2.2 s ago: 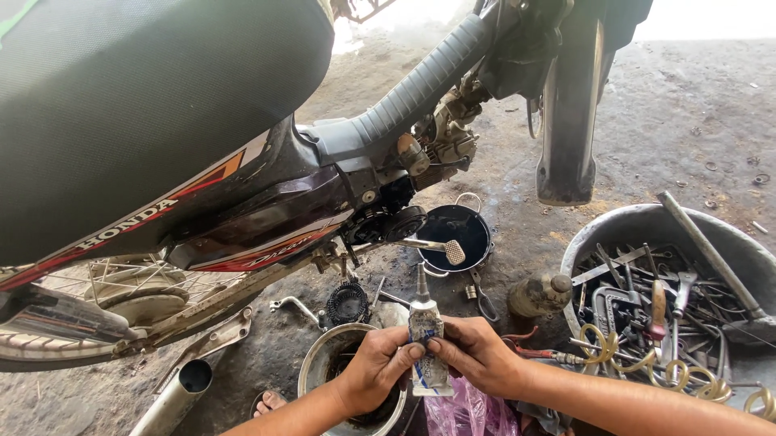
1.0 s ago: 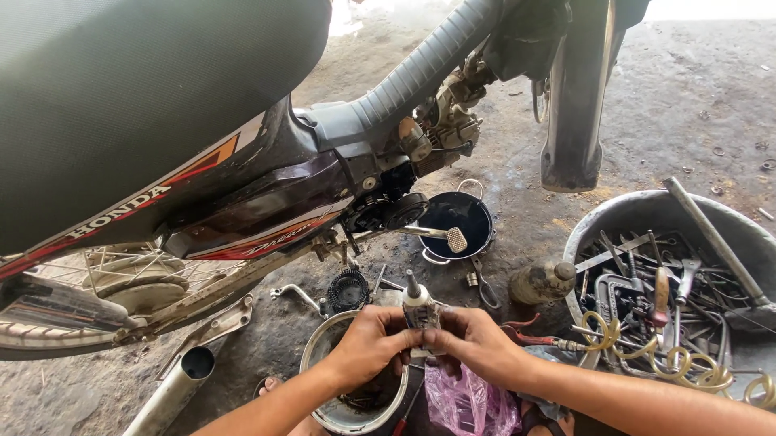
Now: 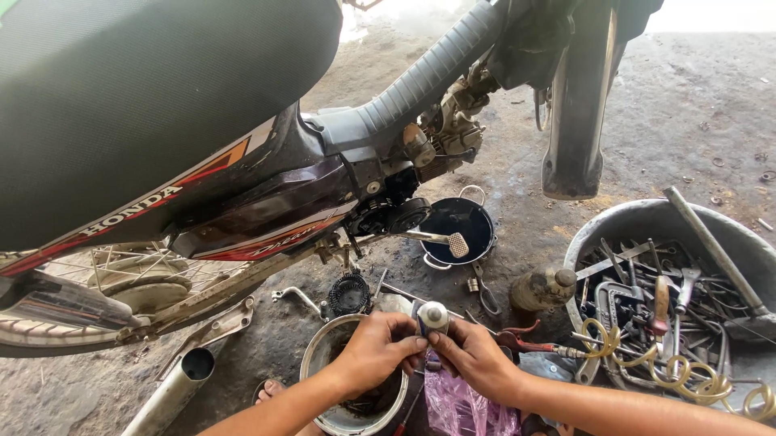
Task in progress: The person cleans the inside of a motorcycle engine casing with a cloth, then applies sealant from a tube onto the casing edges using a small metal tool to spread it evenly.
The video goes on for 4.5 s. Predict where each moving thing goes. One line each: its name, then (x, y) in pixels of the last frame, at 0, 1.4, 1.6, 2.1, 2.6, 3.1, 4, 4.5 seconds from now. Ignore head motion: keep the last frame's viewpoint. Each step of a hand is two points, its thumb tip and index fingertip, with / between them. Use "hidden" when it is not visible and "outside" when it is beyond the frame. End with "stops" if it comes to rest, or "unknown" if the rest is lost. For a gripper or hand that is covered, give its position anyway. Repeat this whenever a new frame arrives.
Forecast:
sealant tube with nozzle: (432, 327) (427, 331) (422, 336) (429, 345) (437, 369) (439, 384) (456, 388) (458, 386)
left hand: (426, 342)/(425, 347) (422, 336)/(429, 351) (422, 336)/(426, 342) (424, 343)/(425, 348) (431, 371)/(437, 360) (435, 386)/(441, 375) (419, 364)/(423, 351) (410, 361)/(415, 356)
right hand: (431, 334)/(427, 340) (435, 336)/(428, 349) (433, 340)/(427, 352) (431, 346)/(423, 344) (440, 365)/(429, 357) (442, 380)/(430, 367) (460, 388)/(459, 378) (462, 385)/(464, 374)

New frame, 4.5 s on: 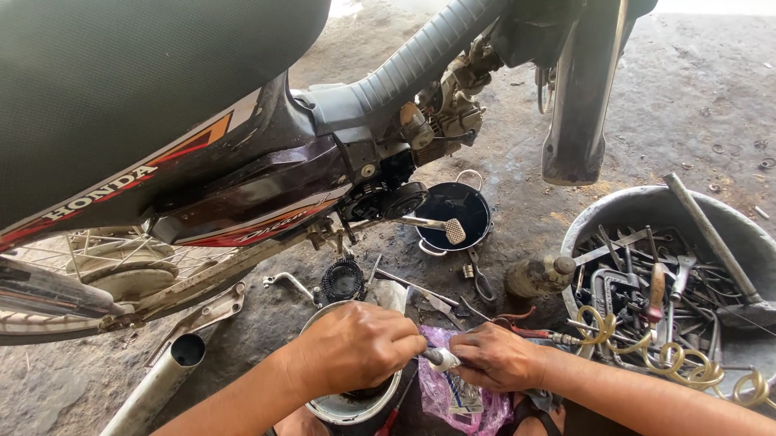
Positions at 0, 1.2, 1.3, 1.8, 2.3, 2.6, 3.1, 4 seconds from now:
left hand: (408, 352)/(413, 346) (409, 366)/(414, 345) (404, 360)/(411, 341) (407, 359)/(418, 348) (407, 361)/(417, 347) (410, 367)/(419, 346) (407, 363)/(414, 341) (403, 337)/(403, 329)
right hand: (458, 375)/(460, 364) (453, 380)/(457, 371) (455, 382)/(459, 372) (456, 383)/(461, 374) (458, 388)/(461, 378) (453, 392)/(451, 386) (449, 389)/(444, 379) (434, 385)/(435, 378)

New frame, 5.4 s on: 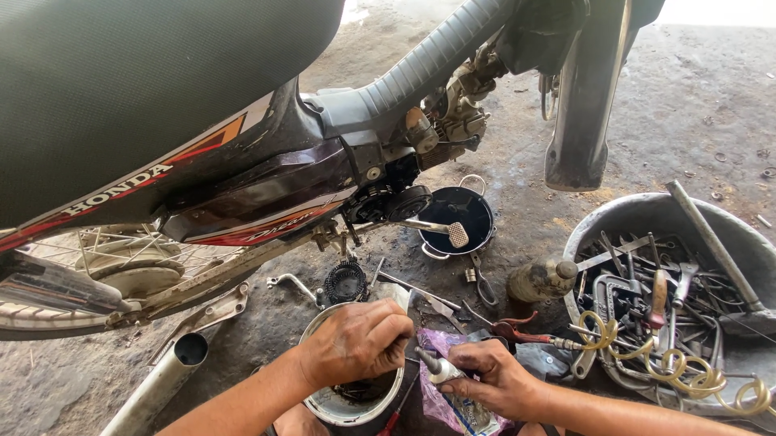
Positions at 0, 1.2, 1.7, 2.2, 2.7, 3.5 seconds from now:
sealant tube with nozzle: (458, 389) (467, 368) (465, 362) (464, 363) (465, 362) (432, 336)
left hand: (404, 339)/(404, 330) (412, 343)/(419, 335) (412, 336)/(417, 330) (417, 341)/(413, 330) (415, 331)/(412, 321) (428, 322)/(432, 297)
right hand: (445, 389)/(445, 382) (461, 369)/(463, 353) (462, 363)/(464, 346) (462, 367)/(463, 350) (457, 366)/(466, 355) (424, 350)/(422, 351)

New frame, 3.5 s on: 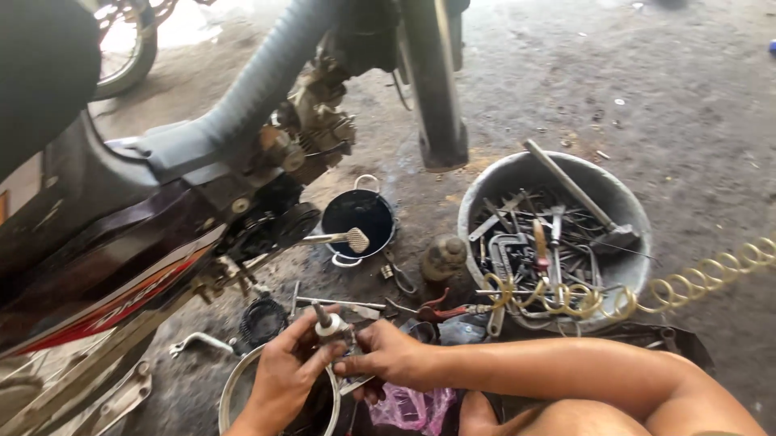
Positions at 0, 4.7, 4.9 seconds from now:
sealant tube with nozzle: (343, 351) (275, 382) (276, 385)
large metal scissors: hidden (551, 175) (423, 275)
left hand: (335, 338)/(336, 311) (285, 327)/(306, 314) (287, 337)/(306, 322)
right hand: (336, 369)/(337, 370) (556, 242)/(551, 243) (413, 297)/(421, 293)

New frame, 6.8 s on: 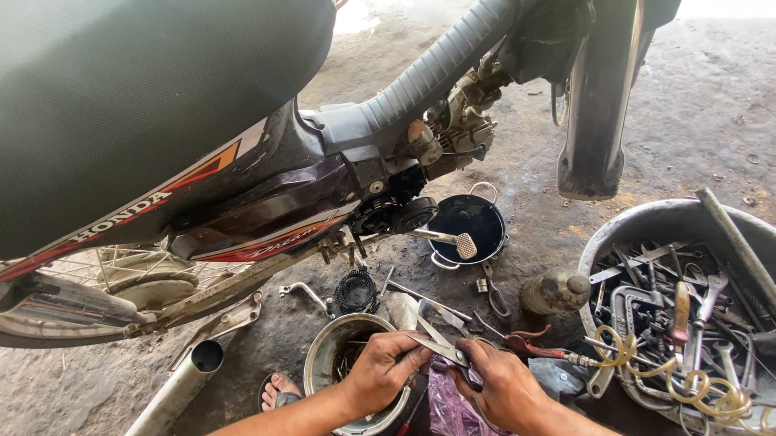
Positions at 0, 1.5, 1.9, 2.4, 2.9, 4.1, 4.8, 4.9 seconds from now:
sealant tube with nozzle: (390, 381) hidden (394, 363) (388, 372) (391, 380) (385, 386) (391, 387) (391, 389)
large metal scissors: (461, 358) (464, 309) (465, 334) (460, 351) (462, 362) (461, 353) (459, 364) (460, 360)
left hand: (431, 353)/(441, 346) (426, 323)/(433, 318) (430, 342)/(437, 334) (424, 358)/(432, 350) (428, 365)/(434, 359) (425, 335)/(426, 343) (429, 337)/(425, 354) (440, 349)/(437, 364)
right hand: (452, 376)/(458, 344) (475, 320)/(471, 303) (468, 350)/(468, 333) (463, 362)/(464, 342) (464, 375)/(469, 350) (459, 364)/(465, 355) (456, 366)/(464, 365) (458, 369)/(463, 364)

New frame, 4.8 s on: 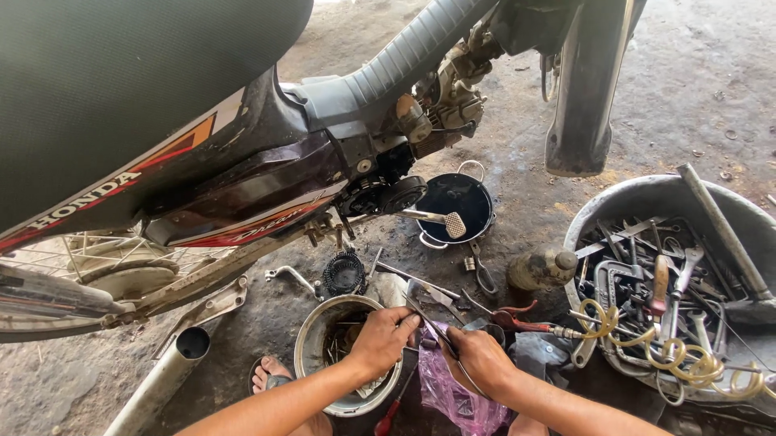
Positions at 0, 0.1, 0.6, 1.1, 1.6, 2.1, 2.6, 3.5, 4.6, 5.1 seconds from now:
sealant tube with nozzle: (380, 367) (379, 369) (390, 353) (393, 348) (423, 324) (411, 328) (426, 321) (412, 331) hidden hidden
large metal scissors: (446, 343) (447, 339) (462, 342) (453, 334) hidden hidden hidden hidden hidden hidden
thin metal wire: hidden hidden hidden hidden hidden hidden hidden hidden (689, 316) (735, 341)
left hand: (417, 317)/(413, 334) (427, 329)/(425, 343) (416, 343)/(425, 335) (410, 349)/(417, 336) (415, 314)/(422, 290) (401, 313)/(409, 304) (425, 312)/(429, 306) (421, 340)/(419, 327) unknown
right hand: (443, 345)/(451, 343) (446, 347)/(450, 342) (450, 349)/(473, 344) (443, 362)/(440, 332) (425, 325)/(417, 308) (413, 326)/(415, 313) (422, 323)/(424, 307) (423, 325)/(415, 308) (688, 323)/(695, 322) (759, 366)/(761, 360)

